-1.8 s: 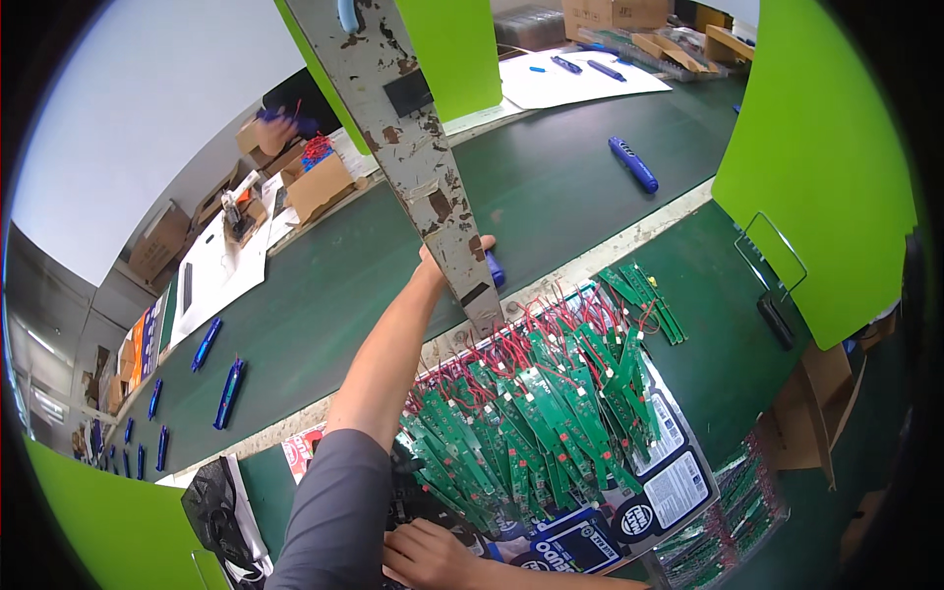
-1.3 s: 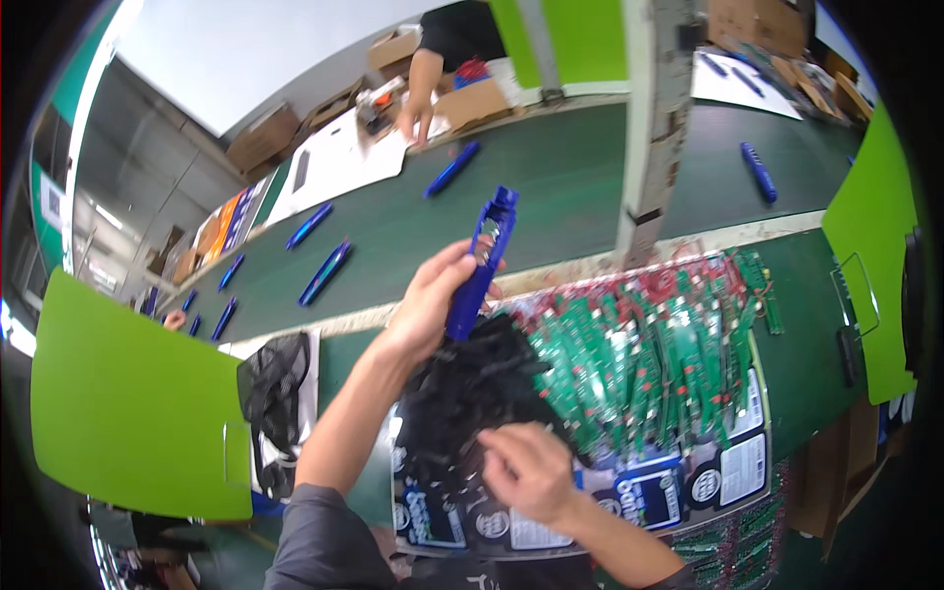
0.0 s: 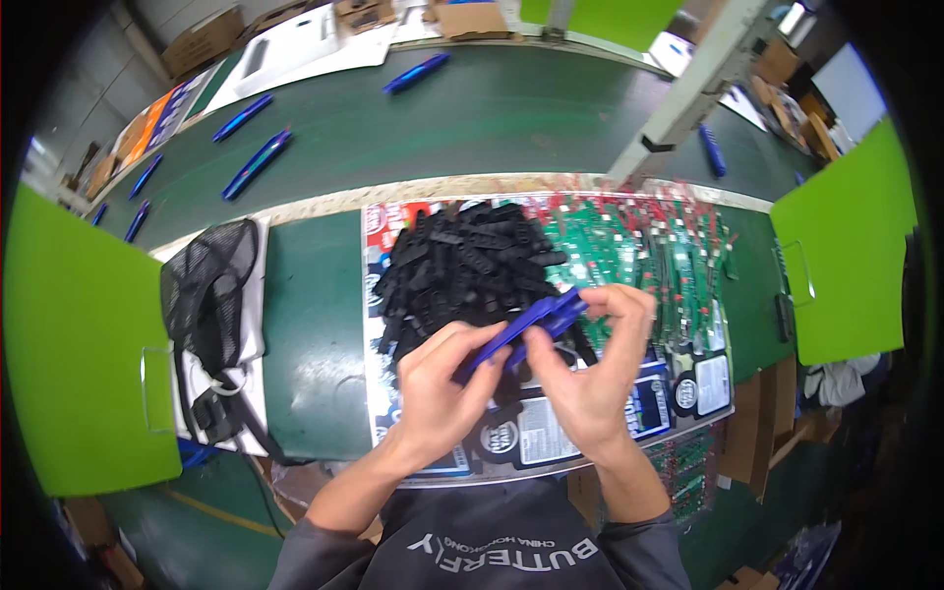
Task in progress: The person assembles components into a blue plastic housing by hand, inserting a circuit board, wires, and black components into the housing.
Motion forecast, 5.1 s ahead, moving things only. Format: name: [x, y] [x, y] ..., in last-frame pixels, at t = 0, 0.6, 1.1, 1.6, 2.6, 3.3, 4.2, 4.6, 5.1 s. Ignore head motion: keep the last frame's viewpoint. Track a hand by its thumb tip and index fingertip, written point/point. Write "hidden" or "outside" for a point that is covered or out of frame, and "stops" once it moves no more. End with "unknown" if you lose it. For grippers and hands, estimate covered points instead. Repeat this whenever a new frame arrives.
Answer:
blue plastic housing: [522, 329] [508, 368] [498, 366] [488, 335] [497, 335] [508, 330] [512, 329] stops
green circuit board with wires: hidden hidden [698, 235] [535, 358] [499, 356] [504, 352] [507, 349] [511, 334] [513, 328]
black rubber button pad: hidden [486, 366] [480, 366] [495, 315] [504, 316] [515, 311] [517, 311] hidden hidden
left hand: [499, 354]/[500, 327] [469, 380]/[469, 368] [467, 380]/[467, 367] [470, 334]/[490, 310] [470, 329]/[495, 310] [483, 317]/[512, 301] [486, 319]/[516, 301] [499, 334]/[514, 307] [502, 354]/[507, 312]
right hand: [538, 331]/[583, 289] [668, 249]/[673, 243] [692, 228]/[700, 217] [562, 340]/[578, 295] [523, 345]/[532, 306] [531, 338]/[537, 297] [534, 335]/[538, 295] [533, 320]/[554, 275] [513, 326]/[563, 260]

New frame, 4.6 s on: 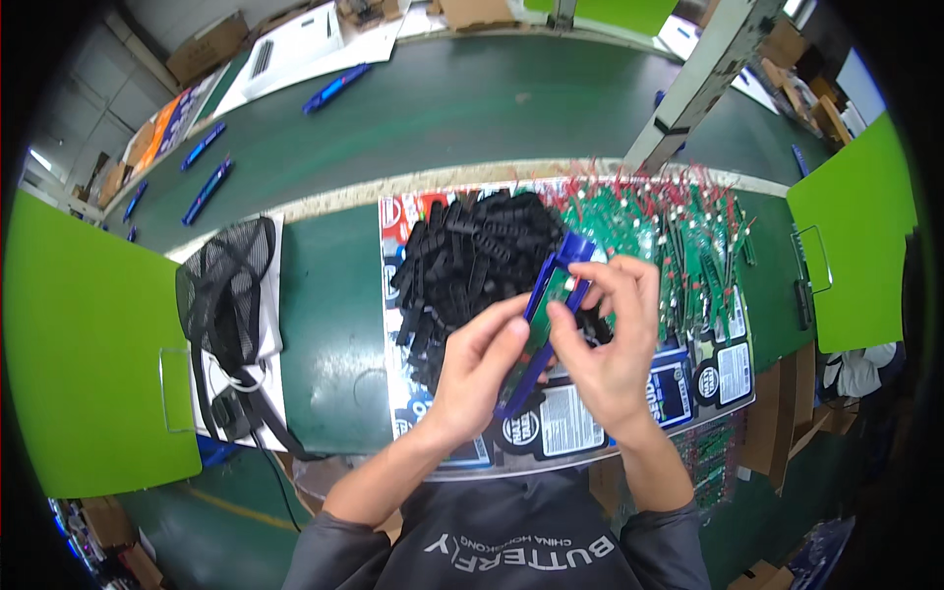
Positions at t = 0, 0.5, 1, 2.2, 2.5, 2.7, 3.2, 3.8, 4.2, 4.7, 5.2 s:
blue plastic housing: [543, 322] [544, 315] [364, 194] [420, 126] stops
blue plastic housing: [659, 100] [659, 100] [659, 100] [656, 87] [652, 85] [656, 52] [495, 315] [529, 347] [531, 360] [518, 366] [524, 370]
green circuit board with wires: [540, 324] [541, 318] [365, 194] [421, 125] stops
black rubber button pad: hidden hidden [567, 333] hidden hidden hidden [583, 316] [535, 346] [519, 353] [502, 360] [512, 363]
left hand: [528, 325]/[543, 297] [531, 345]/[536, 302] [371, 197]/[371, 177] [637, 116]/[617, 101] [630, 116]/[611, 99] [582, 85]/[580, 88] [467, 352]/[467, 319] [514, 375]/[516, 343] [510, 377]/[508, 357] [491, 377]/[488, 369] [496, 381]/[495, 368]
right hand: [562, 311]/[584, 265] [542, 317]/[592, 250] [564, 337]/[570, 320] [546, 366]/[553, 343] [548, 360]/[557, 336] [559, 351]/[571, 329] [597, 318]/[604, 296] [556, 353]/[563, 332] [546, 352]/[591, 313] [653, 274]/[657, 268] [608, 218]/[623, 212]

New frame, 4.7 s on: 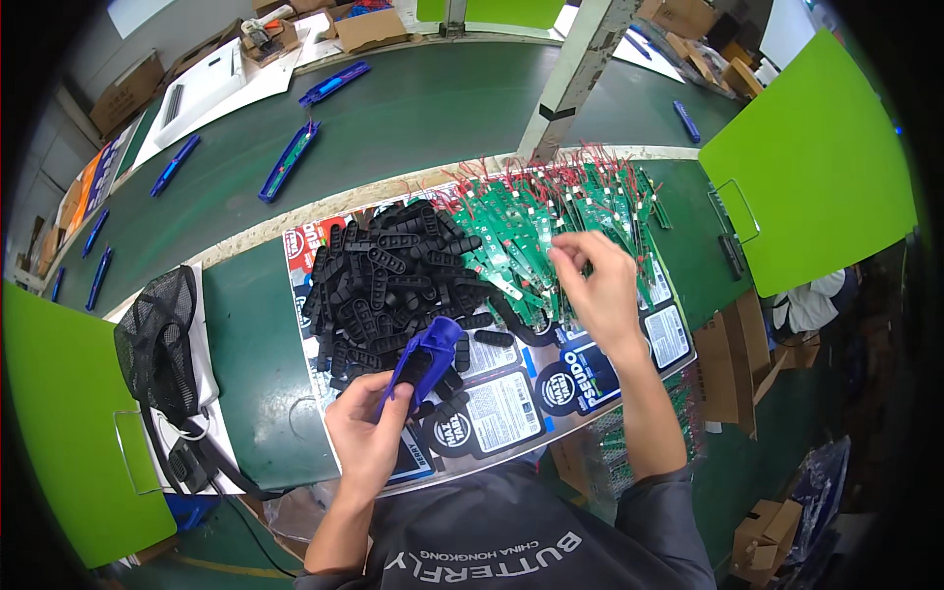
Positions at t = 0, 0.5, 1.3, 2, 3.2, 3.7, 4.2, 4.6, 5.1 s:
blue plastic housing: [422, 369] [427, 371] [431, 372] [395, 347] [421, 344] [436, 336] [434, 337] [308, 190] [417, 129]
green circuit board with wires: hidden hidden hidden [479, 365] [424, 362] [440, 336] [433, 338] [308, 188] [417, 125]
black rubber button pad: [416, 367] [427, 368] [436, 365] [414, 323] [431, 322] hidden hidden hidden hidden
left hand: [407, 385]/[404, 378] [414, 389]/[411, 376] [420, 387]/[418, 373] [384, 353]/[407, 327] [402, 353]/[423, 328] [433, 370]/[433, 332] [426, 372]/[425, 335] [308, 217]/[308, 195] [406, 134]/[404, 128]
right hand: [551, 255]/[555, 249] [502, 211]/[517, 202] [518, 203]/[512, 173] [501, 334]/[507, 299] [450, 343]/[439, 316] [444, 327]/[472, 265] [434, 330]/[464, 260] [422, 350]/[433, 337] [404, 379]/[420, 365]

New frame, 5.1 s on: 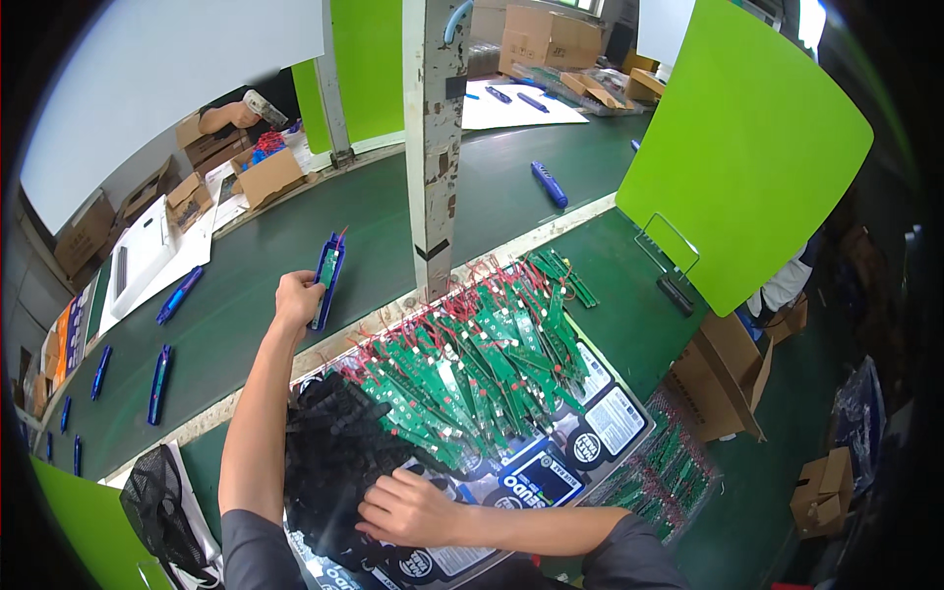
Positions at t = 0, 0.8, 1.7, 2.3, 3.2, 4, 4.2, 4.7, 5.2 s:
blue plastic housing: [326, 280] [240, 307] stops
green circuit board with wires: [326, 274] [236, 310] stops
left hand: [317, 289]/[315, 280] [281, 354]/[283, 340] [288, 474]/[280, 460] [288, 482]/[282, 468] [252, 471]/[243, 444] [253, 476]/[246, 450] [257, 474]/[249, 446] [261, 458]/[259, 433] [256, 458]/[257, 434]
right hand: [363, 528]/[372, 515] [369, 526]/[376, 515] [380, 510]/[382, 505] [402, 479]/[400, 469] [354, 497]/[365, 481] [335, 537]/[346, 525] [336, 532]/[346, 519] [356, 478]/[363, 468] [362, 475]/[361, 463]

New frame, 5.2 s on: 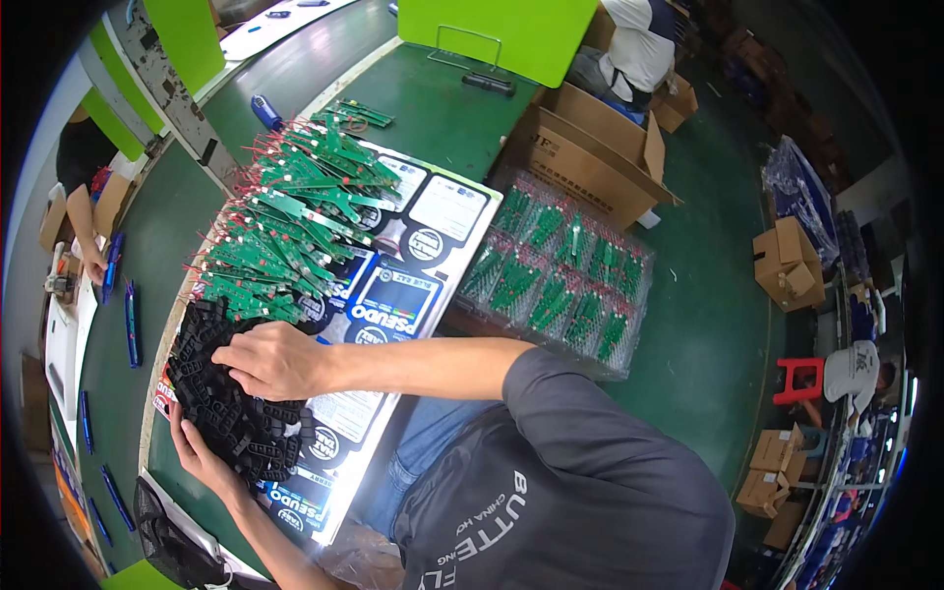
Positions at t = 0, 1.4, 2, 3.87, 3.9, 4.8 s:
blue plastic housing: [267, 114] [267, 114] [267, 114] [267, 114] [267, 114] [170, 366]
black rubber button pad: hidden [265, 361] [267, 358] hidden hidden [246, 347]
left hand: [180, 425]/[175, 405] [211, 424]/[193, 411] [212, 422]/[193, 409] [169, 251]/[165, 244] [177, 223]/[173, 221] [186, 396]/[180, 373]
right hand: [235, 378]/[221, 362] [272, 366]/[255, 351] [273, 363]/[258, 352] [266, 385]/[247, 371] [262, 390]/[243, 375] [252, 344]/[242, 324]

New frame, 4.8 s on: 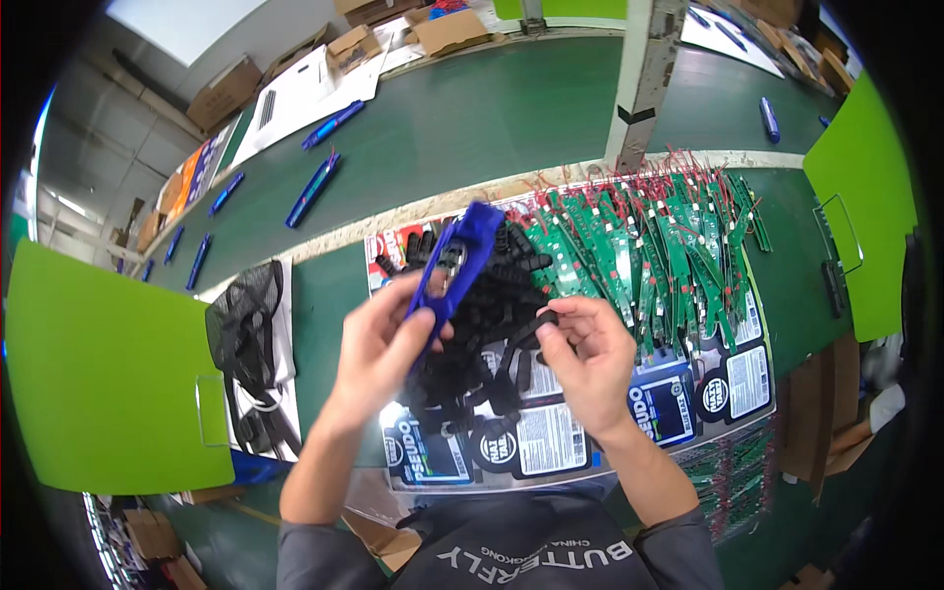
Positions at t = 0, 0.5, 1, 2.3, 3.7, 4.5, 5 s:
blue plastic housing: [450, 276] [483, 376] [493, 413] [493, 393] [504, 402] [516, 393] [515, 389]
green circuit board with wires: hidden hidden hidden [534, 432] [492, 423] [522, 390] [520, 385]
black rubber button pad: [533, 327] [487, 377] hidden [505, 373] [514, 379] hidden hidden
left hand: [432, 307]/[442, 275] [479, 400]/[484, 370] [483, 415]/[480, 398] [477, 402]/[493, 367] [479, 394]/[513, 383] [511, 418]/[520, 385] [506, 410]/[516, 381]
right hand: [541, 332]/[549, 308] [511, 381]/[510, 364] [505, 406]/[529, 354] [565, 417]/[579, 380] [515, 408]/[513, 378] [530, 387]/[569, 316] [523, 381]/[560, 308]

